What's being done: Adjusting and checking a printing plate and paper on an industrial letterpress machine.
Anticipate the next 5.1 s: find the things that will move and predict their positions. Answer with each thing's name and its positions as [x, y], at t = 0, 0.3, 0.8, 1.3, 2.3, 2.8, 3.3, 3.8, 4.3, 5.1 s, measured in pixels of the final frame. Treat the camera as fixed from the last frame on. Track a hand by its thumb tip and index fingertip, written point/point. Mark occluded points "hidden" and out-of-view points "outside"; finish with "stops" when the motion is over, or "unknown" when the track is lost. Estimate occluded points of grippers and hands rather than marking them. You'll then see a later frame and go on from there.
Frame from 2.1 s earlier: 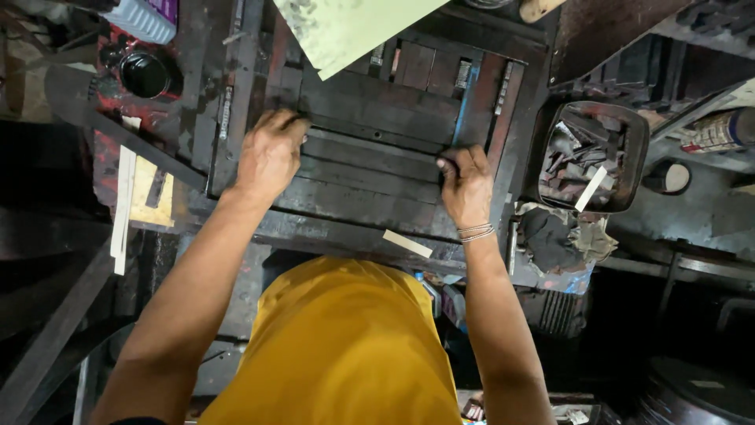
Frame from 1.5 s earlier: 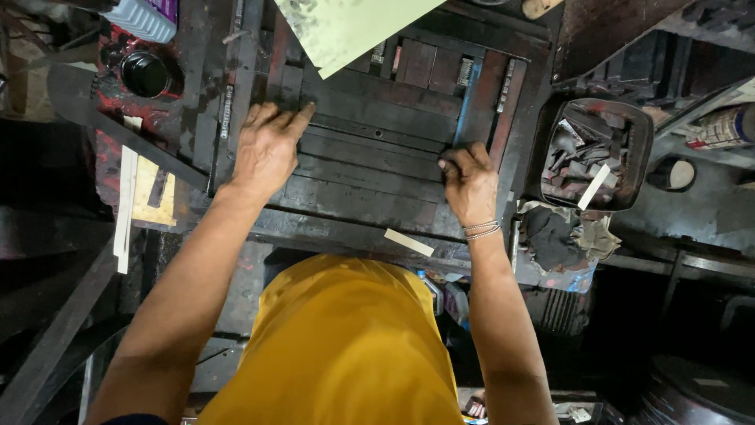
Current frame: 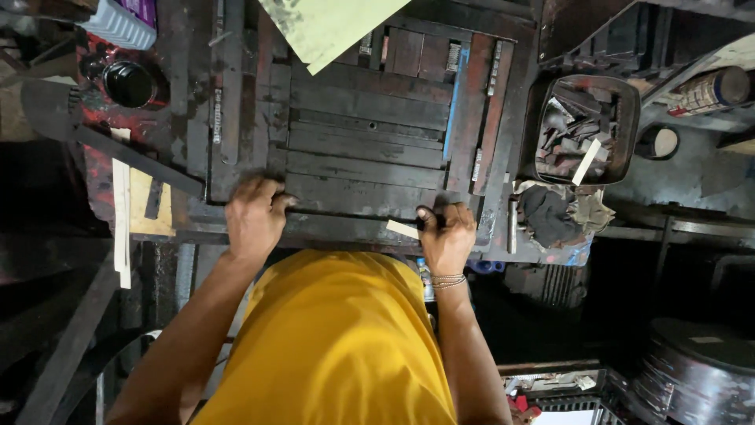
pale green paper sheet: [328, 24] [328, 24] [328, 24] outside [390, 93] [381, 39] [378, 44] [377, 43] [381, 47] [386, 48]
small cream card strip: [403, 229] [403, 229] [401, 235] [425, 211] [483, 160] [508, 137] stops
left hand: [288, 197]/[279, 188] [289, 197]/[278, 188] [298, 87]/[266, 45] [312, 34]/outside [291, 134]/[285, 101] [284, 82]/[274, 62] [284, 85]/[275, 62] [286, 84]/[277, 60] [282, 87]/[273, 65] [285, 90]/[274, 64]
right hand: [420, 210]/[439, 215] [419, 208]/[438, 214] [420, 242]/[428, 235] [451, 214]/[450, 207] [463, 97]/[469, 81] [463, 34]/[464, 21] [461, 35]/[463, 23] [459, 37]/[461, 26] [459, 40]/[464, 27] [442, 167]/[448, 172]

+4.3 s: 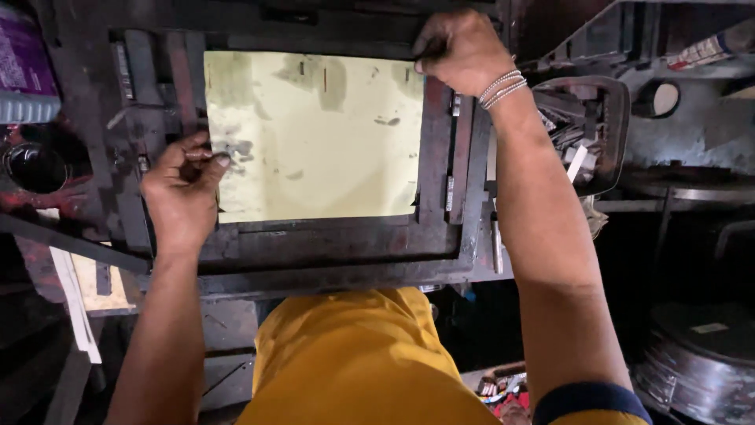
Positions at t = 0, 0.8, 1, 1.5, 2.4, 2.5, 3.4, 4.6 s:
pale green paper sheet: [315, 136] [320, 137] [319, 138] [326, 142] [356, 130] [357, 125] [361, 122] [374, 130]
left hand: [224, 159]/[208, 138] [228, 162]/[209, 135] [227, 161]/[209, 136] [228, 165]/[208, 136] [395, 68]/[395, 62] [398, 63]/[398, 58] [401, 54]/[393, 50] [403, 58]/[392, 51]
right hand: [420, 66]/[423, 49] [415, 216]/[423, 217] [411, 216]/[416, 218] [406, 217]/[414, 215] [424, 208]/[408, 216] [441, 210]/[406, 214] [418, 187]/[414, 207] [413, 205]/[409, 216]

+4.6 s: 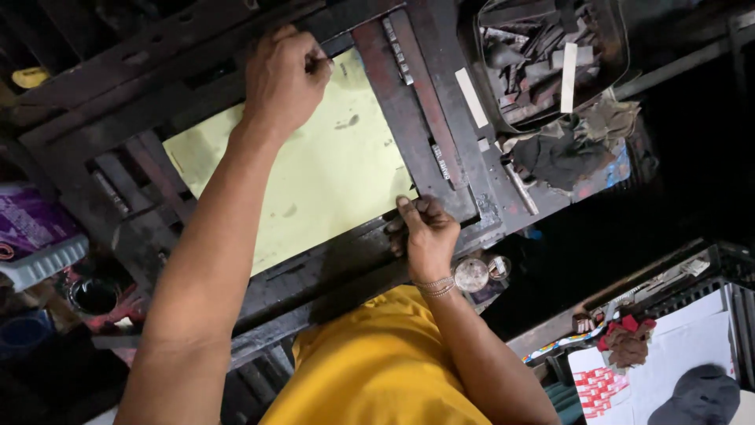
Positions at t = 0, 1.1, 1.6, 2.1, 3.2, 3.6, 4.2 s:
pale green paper sheet: [302, 163] [294, 166] [297, 169] [266, 186] [287, 131] [288, 121] [293, 140]
left hand: [328, 63]/[313, 63] [322, 65]/[311, 65] [321, 64]/[313, 58] [181, 215]/[150, 195] [168, 152]/[157, 143] [207, 163]/[179, 124] [227, 211]/[181, 174]
right hand: [402, 199]/[404, 212] [400, 198]/[402, 209] [403, 200]/[405, 212] [419, 189]/[419, 192] [354, 61]/[358, 40] [347, 60]/[352, 34] [371, 49]/[364, 40]

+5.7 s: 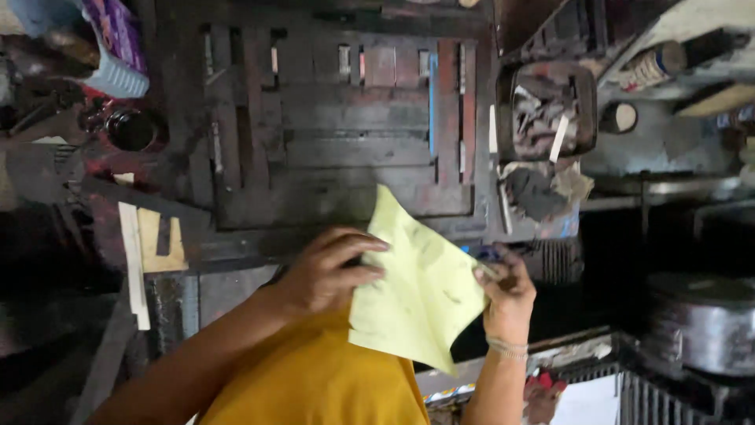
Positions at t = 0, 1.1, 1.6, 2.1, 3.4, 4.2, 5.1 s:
left hand: [361, 276]/[378, 269] [329, 219]/[315, 208] [323, 217]/[312, 209] [336, 240]/[326, 225] [328, 247]/[326, 213] [337, 241]/[334, 213] [331, 245]/[330, 217]

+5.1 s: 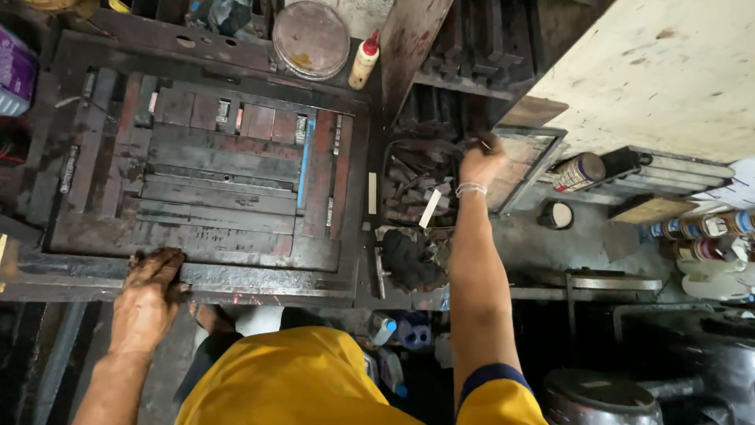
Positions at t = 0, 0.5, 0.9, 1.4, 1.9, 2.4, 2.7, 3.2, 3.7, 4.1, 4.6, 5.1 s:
reddish-brown wooden bar: [478, 124] [474, 101] [494, 165] [225, 270] [191, 254] [190, 247] [195, 243] [192, 243] [152, 245] [258, 274] [247, 244] [237, 241]
left hand: [173, 285]/[178, 255] [168, 305]/[169, 267] [175, 306]/[170, 272] [154, 286]/[142, 258] [120, 266]/[110, 247] [106, 257]/[112, 236] [112, 249]/[111, 232] [113, 250]/[111, 228] [104, 258]/[91, 229] [189, 255]/[188, 245] [193, 249]/[196, 239] [192, 247]/[193, 241]
right hand: [473, 141]/[474, 134] [476, 102]/[491, 103] [534, 196]/[548, 189] [308, 271]/[304, 256] [266, 266]/[268, 248] [263, 258]/[269, 239] [263, 255]/[271, 242] [269, 256]/[273, 243] [209, 261]/[206, 248] [274, 294]/[260, 261] [256, 263]/[250, 237] [253, 271]/[265, 257]

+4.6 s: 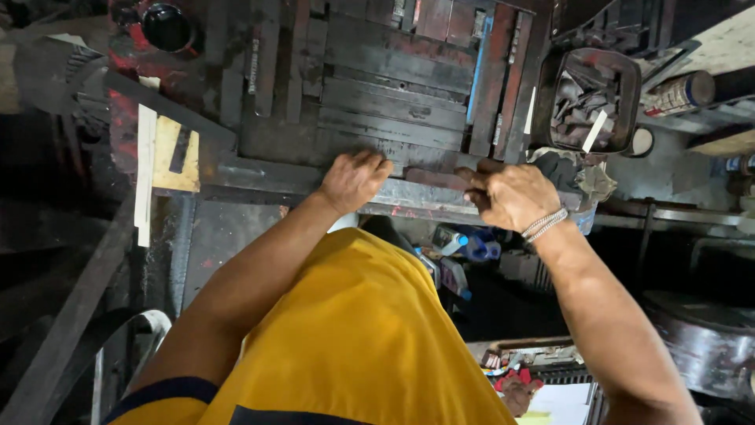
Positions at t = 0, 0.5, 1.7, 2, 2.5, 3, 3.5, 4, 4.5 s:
reddish-brown wooden bar: [460, 182] [451, 177] [442, 197] [452, 230] [464, 233] [487, 235] [575, 172] [623, 80] [613, 52]
left hand: [381, 178]/[385, 169] [381, 176]/[383, 171] [374, 174]/[377, 170] [394, 163]/[388, 141] [392, 164]/[393, 109] [391, 166]/[404, 98] [384, 170]/[399, 100] stops
right hand: [472, 201]/[460, 175] [473, 208]/[479, 196] [456, 221]/[464, 207] [437, 257]/[455, 234] [448, 264]/[466, 238] [467, 252]/[470, 255] [558, 209]/[552, 198] [620, 111]/[615, 102] [602, 82]/[610, 68]

